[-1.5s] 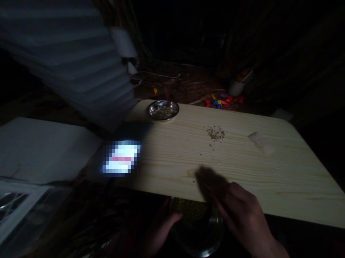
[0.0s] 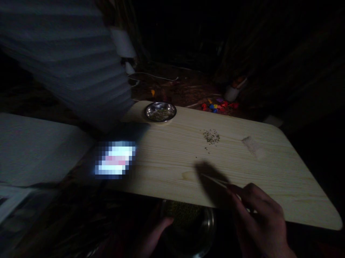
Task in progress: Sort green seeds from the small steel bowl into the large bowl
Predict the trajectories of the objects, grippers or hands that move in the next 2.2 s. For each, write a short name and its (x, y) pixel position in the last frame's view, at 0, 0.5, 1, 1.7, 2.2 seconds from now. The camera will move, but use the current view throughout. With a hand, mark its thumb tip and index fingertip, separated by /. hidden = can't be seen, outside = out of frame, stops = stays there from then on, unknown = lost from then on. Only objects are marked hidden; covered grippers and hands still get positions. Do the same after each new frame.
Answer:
clear plastic scraper card: (221, 188) (212, 167) (211, 172) (224, 169) (220, 158)
right hand: (233, 199)/(225, 191) (225, 174)/(222, 172) (217, 172)/(212, 168) (232, 167)/(226, 163) (232, 157)/(227, 156)

